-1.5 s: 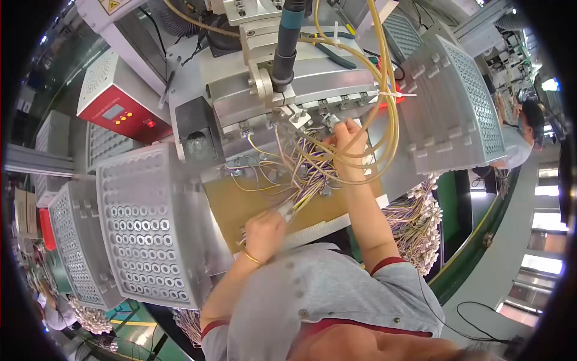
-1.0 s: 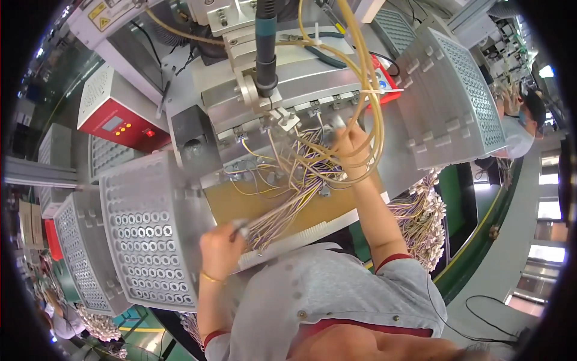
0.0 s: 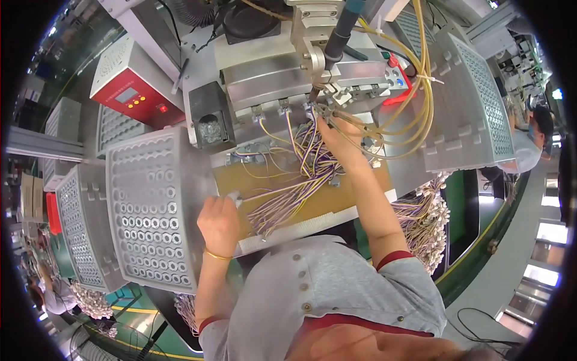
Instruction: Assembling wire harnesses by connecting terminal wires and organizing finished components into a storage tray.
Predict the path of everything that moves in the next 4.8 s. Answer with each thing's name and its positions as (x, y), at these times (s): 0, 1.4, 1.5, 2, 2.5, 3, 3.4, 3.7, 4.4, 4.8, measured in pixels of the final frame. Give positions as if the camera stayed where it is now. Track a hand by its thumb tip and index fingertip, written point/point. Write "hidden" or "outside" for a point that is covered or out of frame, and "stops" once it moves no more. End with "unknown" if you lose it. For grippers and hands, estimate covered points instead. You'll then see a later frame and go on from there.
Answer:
purple and yellow wire harness: (284, 189) (289, 187) (289, 188) (289, 193) (331, 165) (357, 128) hidden hidden hidden hidden
purple and yellow wire harness: hidden hidden hidden hidden hidden (307, 195) (289, 182) (272, 198) (286, 186) (292, 189)
small silver ring component: hidden (254, 191) (258, 191) (273, 191) (325, 158) (354, 111) hidden hidden hidden hidden
small silver ring component: hidden hidden hidden hidden hidden hidden hidden hidden (231, 192) (263, 195)
left hand: (232, 205)/(234, 199) (254, 199)/(247, 177) (260, 200)/(253, 178) (266, 201)/(264, 185) (303, 200)/(297, 177) (280, 213)/(284, 203) (227, 204)/(228, 189) (233, 204)/(235, 192) (234, 200)/(227, 180) (262, 203)/(255, 180)
right hand: (320, 121)/(325, 115) (276, 191)/(283, 188) (278, 191)/(283, 189) (280, 201)/(282, 198) (328, 158)/(325, 147) (360, 108)/(356, 108) (356, 137)/(355, 140) (267, 206)/(261, 197) (271, 189)/(269, 185) (278, 192)/(284, 190)

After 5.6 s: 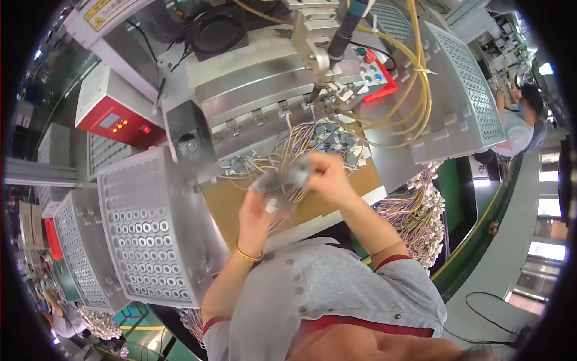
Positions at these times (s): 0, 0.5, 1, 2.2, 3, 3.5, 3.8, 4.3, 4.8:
purple and yellow wire harness: (307, 175) (357, 129) hidden hidden hidden hidden hidden hidden hidden
purple and yellow wire harness: hidden (299, 196) (266, 190) (250, 201) (246, 190) (253, 156) (240, 152) (235, 147) (235, 147)
purple and yellow wire harness: hidden hidden hidden hidden hidden hidden (262, 205) (251, 208) (259, 188)
small silver ring component: (298, 172) (354, 111) hidden hidden hidden hidden hidden hidden hidden
small silver ring component: hidden hidden hidden (219, 212) (231, 190) (240, 140) (231, 135) stops
left hand: (281, 202)/(275, 181) (274, 223)/(280, 212) (214, 220)/(211, 209) (231, 216)/(222, 195) (233, 197)/(235, 177) (253, 209)/(254, 201) (244, 217)/(246, 208) (221, 215)/(217, 204) (117, 226)/(110, 229)
right hand: (297, 173)/(292, 164) (363, 106)/(360, 108) (349, 149)/(349, 139) (244, 202)/(248, 202) (245, 194)/(246, 191) (255, 138)/(257, 144) (248, 130)/(242, 134) (244, 212)/(239, 203) (253, 196)/(246, 191)

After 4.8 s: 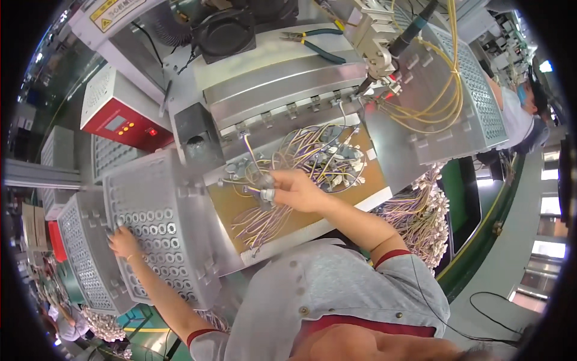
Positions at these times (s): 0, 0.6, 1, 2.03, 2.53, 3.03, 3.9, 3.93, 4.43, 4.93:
purple and yellow wire harness: (271, 188) (272, 195) (275, 198) (282, 181) (294, 149) (278, 137) stops
purple and yellow wire harness: hidden hidden hidden hidden (288, 207) (266, 205) (276, 195) (276, 195) (283, 200) (285, 202)
small silver ring component: hidden (164, 210) (248, 208) (276, 180) (283, 131) (273, 121) stops
small silver ring component: hidden hidden hidden hidden hidden hidden (215, 210) (227, 209) (264, 203) (270, 200)
left hand: (123, 225)/(116, 227) (171, 216)/(161, 200) (249, 216)/(240, 196) (281, 205)/(278, 194) (262, 227)/(268, 216) (233, 231)/(234, 216) (211, 214)/(203, 198) (221, 214)/(214, 197) (259, 213)/(254, 195) (264, 208)/(261, 192)
right hand: (265, 195)/(258, 191) (260, 198)/(265, 196) (262, 205)/(268, 203) (282, 180)/(279, 172) (290, 132)/(289, 135) (283, 163)/(284, 158) (265, 199)/(264, 193) (265, 199)/(264, 195) (274, 205)/(282, 200) (278, 208)/(277, 200)

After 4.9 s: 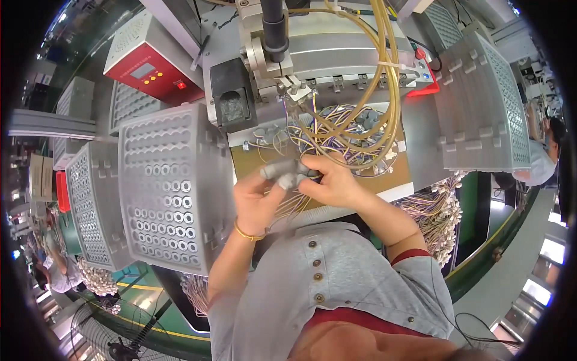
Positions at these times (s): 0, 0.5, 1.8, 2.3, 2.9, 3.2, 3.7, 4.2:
purple and yellow wire harness: (311, 176) (321, 166) (346, 113) hidden hidden hidden hidden hidden
purple and yellow wire harness: hidden hidden (308, 179) (305, 188) (315, 168) (318, 172) (319, 173) (344, 159)
small silver ring component: (296, 172) (310, 163) (342, 93) hidden hidden hidden hidden hidden
small silver ring component: hidden hidden hidden hidden (204, 168) (283, 173) (300, 171) (339, 148)
left hand: (288, 180)/(288, 162) (299, 172)/(299, 153) (279, 198)/(284, 191) (245, 191)/(241, 182) (199, 174)/(191, 156) (283, 182)/(276, 159) (296, 180)/(293, 160) (329, 170)/(325, 144)
right hand: (302, 181)/(303, 173) (312, 166)/(308, 159) (348, 97)/(343, 101) (299, 196)/(296, 188) (301, 172)/(297, 166) (303, 174)/(305, 171) (310, 177)/(319, 174) (346, 143)/(345, 141)

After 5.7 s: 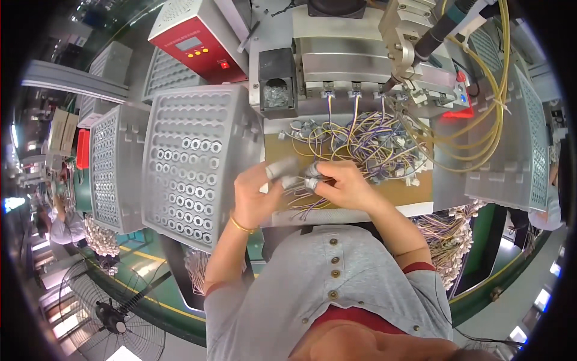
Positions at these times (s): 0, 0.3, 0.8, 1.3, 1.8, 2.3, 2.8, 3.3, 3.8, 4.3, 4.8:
purple and yellow wire harness: (324, 180) (336, 172) (345, 166) (346, 172) (362, 168) (420, 132) (421, 134) hidden hidden hidden hidden
purple and yellow wire harness: hidden hidden hidden hidden hidden hidden (360, 176) (320, 188) (347, 177) (351, 175) (355, 179)
small silver ring component: hidden hidden (241, 143) (316, 171) (338, 159) (425, 113) (424, 111) hidden hidden hidden hidden
small silver ring component: hidden hidden hidden hidden hidden hidden hidden hidden (191, 144) (318, 171) (330, 176)
left hand: (290, 180)/(292, 163) (225, 153)/(218, 141) (236, 152)/(232, 134) (313, 180)/(312, 157) (328, 164)/(334, 148) (346, 188)/(348, 181) (337, 185)/(343, 177) (284, 188)/(288, 173) (192, 147)/(183, 139) (315, 179)/(314, 156) (326, 186)/(327, 159)
right hand: (317, 181)/(320, 178) (323, 177)/(326, 174) (326, 170)/(320, 161) (331, 174)/(338, 170) (344, 171)/(344, 164) (429, 120)/(428, 120) (429, 115)/(426, 122) (316, 186)/(319, 182) (334, 182)/(329, 176) (338, 175)/(341, 173) (343, 179)/(353, 176)

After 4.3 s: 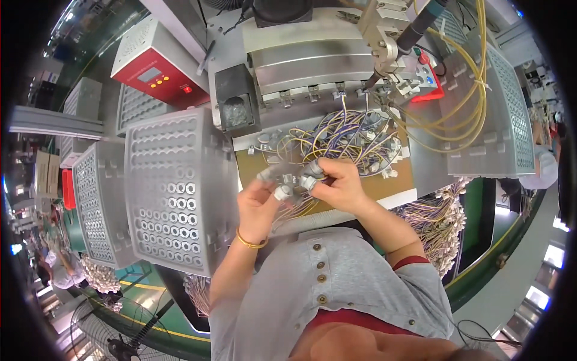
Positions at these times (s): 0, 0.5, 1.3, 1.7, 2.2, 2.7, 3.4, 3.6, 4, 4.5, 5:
purple and yellow wire harness: (322, 179) (325, 182) (383, 150) (403, 125) (410, 118) hidden hidden hidden hidden hidden hidden
purple and yellow wire harness: hidden hidden hidden hidden (291, 177) (288, 180) (293, 168) (301, 166) (308, 170) (305, 176) (314, 152)
small silver ring component: (288, 180) (300, 183) (387, 137) (408, 105) hidden hidden hidden hidden hidden hidden hidden
small silver ring component: hidden hidden hidden hidden hidden hidden (169, 177) (183, 174) (277, 176) (290, 174) (306, 140)
left hand: (287, 189)/(282, 167) (298, 194)/(294, 167) (349, 182)/(348, 154) (337, 177)/(342, 158) (249, 177)/(249, 165) (248, 188)/(251, 177) (177, 175)/(167, 176) (195, 174)/(186, 166) (277, 185)/(272, 164) (281, 182)/(279, 167) (296, 177)/(295, 159)
right hand: (308, 181)/(312, 178) (314, 184)/(323, 180) (387, 137)/(386, 134) (412, 107)/(410, 108) (418, 100)/(413, 100) (292, 188)/(285, 177) (285, 174)/(290, 167) (292, 173)/(289, 166) (294, 175)/(298, 171) (295, 185)/(298, 176) (304, 145)/(305, 143)

